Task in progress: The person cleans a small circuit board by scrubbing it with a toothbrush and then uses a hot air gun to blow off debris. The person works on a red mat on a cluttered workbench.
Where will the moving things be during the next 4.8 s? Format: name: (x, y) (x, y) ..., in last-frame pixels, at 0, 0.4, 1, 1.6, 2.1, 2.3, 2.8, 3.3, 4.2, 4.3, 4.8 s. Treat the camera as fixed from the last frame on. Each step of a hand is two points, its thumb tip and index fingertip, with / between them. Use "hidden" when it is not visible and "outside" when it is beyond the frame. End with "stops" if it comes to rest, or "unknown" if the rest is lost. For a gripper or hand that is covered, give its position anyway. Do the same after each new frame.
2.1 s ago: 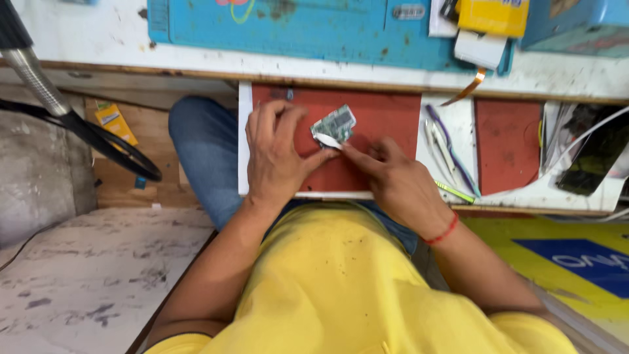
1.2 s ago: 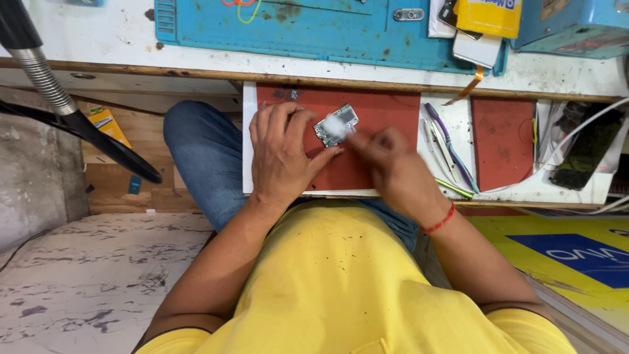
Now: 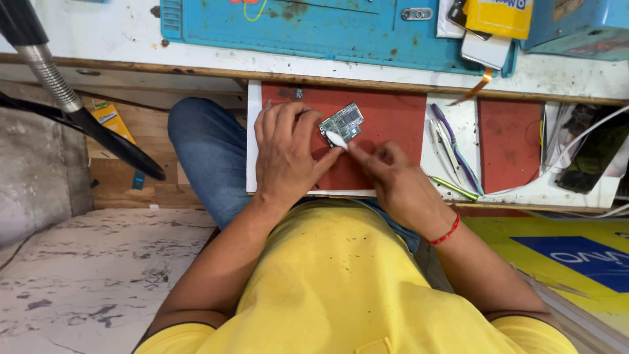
white toothbrush: (348, 148) (352, 153) (365, 121) (354, 126) (389, 160) (357, 137) (354, 121) (368, 125) (333, 126) (343, 149) (347, 152)
small green circuit board: (341, 124) (336, 125) (338, 128) (343, 138) (343, 138) (343, 138) (343, 138) (342, 127) stops
left hand: (338, 152)/(318, 116) (333, 155)/(320, 126) (334, 151)/(315, 130) outside/(488, 301) unknown
right hand: (376, 174)/(349, 143) (375, 176)/(352, 145) (385, 150)/(367, 122) (371, 154)/(359, 128) (394, 171)/(380, 146) (377, 163)/(365, 141) (370, 168)/(363, 138) (381, 162)/(362, 132) (369, 165)/(341, 133) (371, 168)/(343, 138) (383, 169)/(360, 138)

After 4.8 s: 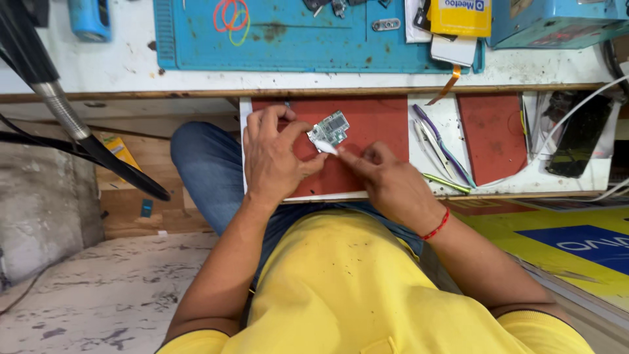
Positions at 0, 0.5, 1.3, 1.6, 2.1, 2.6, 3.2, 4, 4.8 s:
white toothbrush: (338, 152) (337, 146) (352, 119) (343, 133) (336, 142) (341, 137) (340, 135) (342, 139) (350, 124)
right hand: (373, 165)/(348, 138) (364, 157)/(342, 131) (370, 160)/(344, 133) (369, 159)/(346, 133) (373, 160)/(345, 130) (366, 151)/(346, 126) (371, 155)/(348, 127) stops

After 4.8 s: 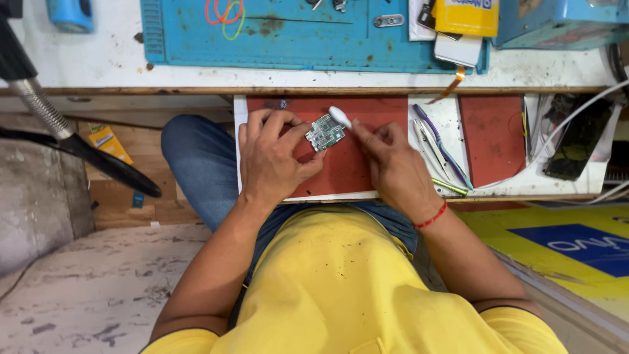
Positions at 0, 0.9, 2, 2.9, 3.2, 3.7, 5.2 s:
white toothbrush: (351, 126) (342, 137) (347, 127) (355, 119) (346, 128) (344, 144) (410, 204)
small green circuit board: (326, 131) (328, 129) (327, 128) (326, 130) (327, 128) (328, 129) (332, 158)
white sliding drawer with red mat: (416, 146) (416, 146) (416, 146) (416, 146) (416, 146) (416, 146) (420, 158)
left hand: (318, 153)/(311, 128) (320, 154)/(311, 126) (323, 152)/(306, 128) (321, 152)/(304, 130) (321, 153)/(304, 131) (320, 157)/(303, 137) (292, 204)/(244, 181)
right hand: (368, 162)/(346, 134) (371, 157)/(349, 128) (366, 160)/(343, 133) (373, 157)/(348, 129) (369, 161)/(343, 135) (372, 168)/(348, 140) (411, 212)/(406, 193)

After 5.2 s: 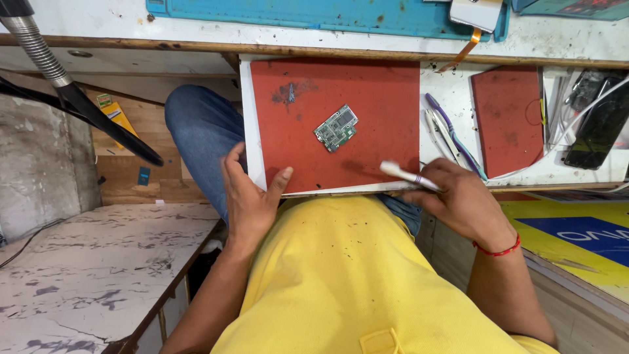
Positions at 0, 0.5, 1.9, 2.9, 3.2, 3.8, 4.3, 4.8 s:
white toothbrush: (417, 179) (352, 125) (360, 118) (354, 115) (340, 122) (352, 115) (354, 111) (357, 106)
small green circuit board: (336, 128) (334, 116) (338, 119) (331, 119) (335, 115) (338, 115) (332, 122) (332, 112)
left hand: (293, 174)/(245, 149) (325, 147)/(309, 122) (328, 147)/(312, 120) (323, 142)/(307, 119) (325, 142)/(307, 118) (325, 139)/(309, 104) (323, 144)/(308, 112) (328, 136)/(307, 109)
right hand: (418, 187)/(413, 168) (368, 159)/(347, 127) (381, 152)/(353, 121) (375, 151)/(348, 118) (374, 156)/(344, 120) (377, 157)/(344, 124) (369, 147)/(343, 114) (370, 147)/(346, 115)

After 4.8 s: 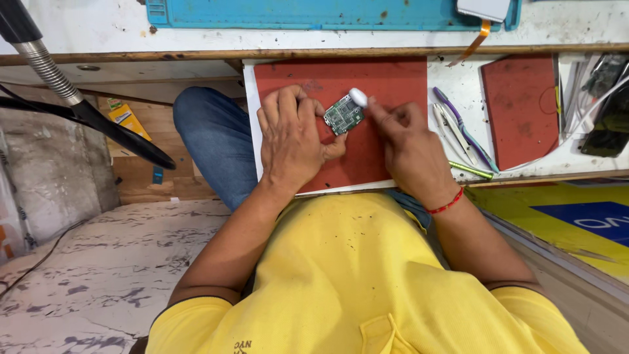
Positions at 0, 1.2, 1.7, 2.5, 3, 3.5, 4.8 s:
white toothbrush: (370, 106) (359, 110) (353, 116) (372, 125) (356, 115) (356, 133) (362, 110)
right hand: (383, 147)/(359, 116) (385, 135)/(362, 104) (382, 134)/(359, 102) (402, 140)/(375, 108) (385, 133)/(357, 106) (383, 144)/(348, 117) (384, 136)/(361, 108)

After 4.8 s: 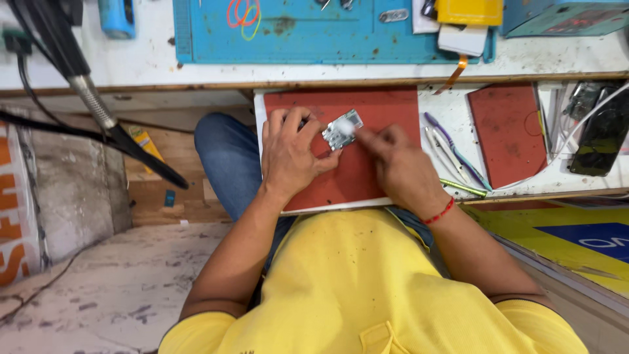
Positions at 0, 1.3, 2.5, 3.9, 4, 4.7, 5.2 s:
white toothbrush: (358, 134) (363, 115) (365, 117) (354, 121) (348, 139) (363, 114) (356, 116)

